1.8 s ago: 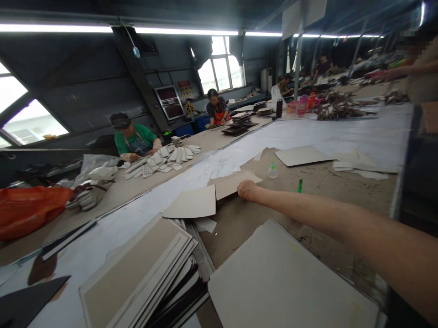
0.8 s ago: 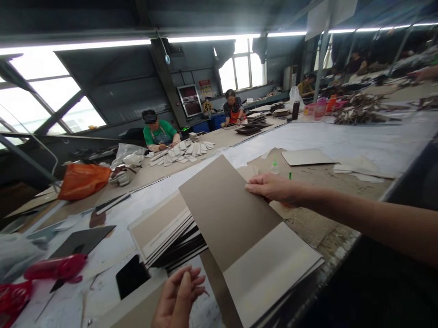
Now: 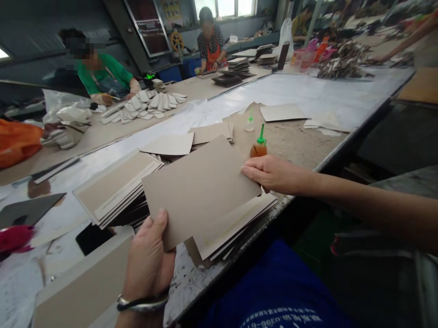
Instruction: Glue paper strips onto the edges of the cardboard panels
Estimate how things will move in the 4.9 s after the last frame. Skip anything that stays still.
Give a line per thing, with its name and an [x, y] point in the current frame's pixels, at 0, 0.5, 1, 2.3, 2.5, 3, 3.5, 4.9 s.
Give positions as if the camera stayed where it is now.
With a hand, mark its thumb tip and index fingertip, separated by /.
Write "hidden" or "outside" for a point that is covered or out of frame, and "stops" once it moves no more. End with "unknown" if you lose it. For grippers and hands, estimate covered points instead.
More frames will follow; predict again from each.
brown cardboard sheet: [202, 190] [222, 204] [225, 206] [220, 209] [219, 210] [219, 211] [223, 209] [225, 204]
left hand: [164, 211]/[171, 204] [192, 222]/[188, 242] [195, 223]/[190, 244] [197, 228]/[192, 243] [197, 231]/[191, 242] unknown
right hand: [242, 170]/[255, 182] [253, 186]/[263, 192] [255, 187]/[265, 193] [255, 186]/[261, 192] stops

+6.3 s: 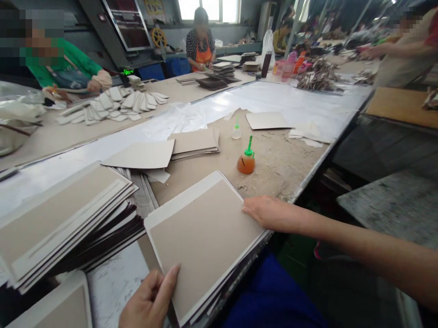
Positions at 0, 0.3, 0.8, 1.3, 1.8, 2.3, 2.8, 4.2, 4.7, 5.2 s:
brown cardboard sheet: [204, 241] [203, 242] [209, 237] [209, 234] [210, 235] [203, 242] [205, 242] [210, 238] [205, 235] [204, 241]
left hand: [177, 270]/[162, 299] [176, 270]/[162, 301] [175, 267]/[160, 299] [174, 268]/[162, 299] [175, 268]/[162, 302] [179, 274]/[172, 243] stops

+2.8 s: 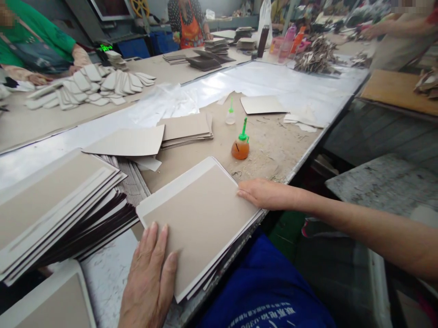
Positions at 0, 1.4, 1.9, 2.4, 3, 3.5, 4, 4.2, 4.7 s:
brown cardboard sheet: [200, 228] [204, 223] [199, 221] [199, 227] [200, 227] [198, 229] [201, 224] [202, 223] [205, 220]

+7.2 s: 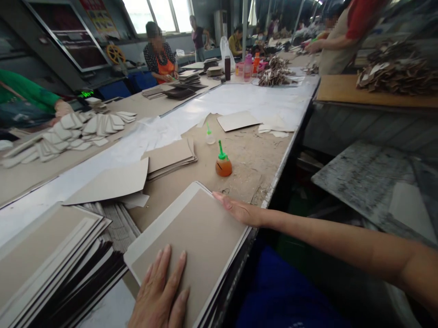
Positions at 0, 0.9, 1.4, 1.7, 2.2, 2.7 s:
brown cardboard sheet: [189, 257] [191, 257] [191, 257] [196, 252] [196, 252] [197, 248]
left hand: [178, 292]/[184, 257] [181, 288]/[185, 255] [183, 288]/[186, 255] [184, 290]/[186, 256] [134, 311]/[136, 272] [167, 316]/[144, 277]
right hand: [223, 199]/[212, 194] [218, 205]/[215, 194] [216, 208]/[214, 194] [213, 213]/[215, 194] stops

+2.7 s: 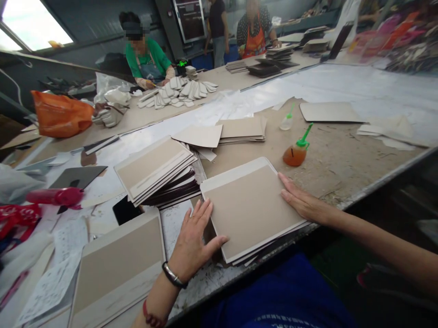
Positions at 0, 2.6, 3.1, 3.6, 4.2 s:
brown cardboard sheet: [253, 209] [248, 208] [250, 209] [248, 217] [249, 209]
white rounded-corner panel: [252, 205] [248, 204] [251, 205] [248, 213] [246, 205]
right hand: [280, 192]/[277, 174] [303, 178]/[289, 184] [296, 191]/[282, 182] [289, 192]/[276, 182] [277, 195]/[270, 184]

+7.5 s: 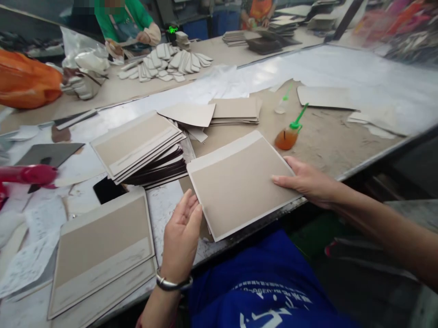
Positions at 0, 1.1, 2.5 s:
brown cardboard sheet: [243, 186] [235, 194] [240, 191]
white rounded-corner panel: [242, 182] [234, 190] [239, 188]
left hand: [201, 205]/[190, 191] [223, 231]/[224, 208] [226, 233]/[198, 202]
right hand: [272, 177]/[270, 167] [269, 165]/[270, 162] [202, 173]/[205, 168]

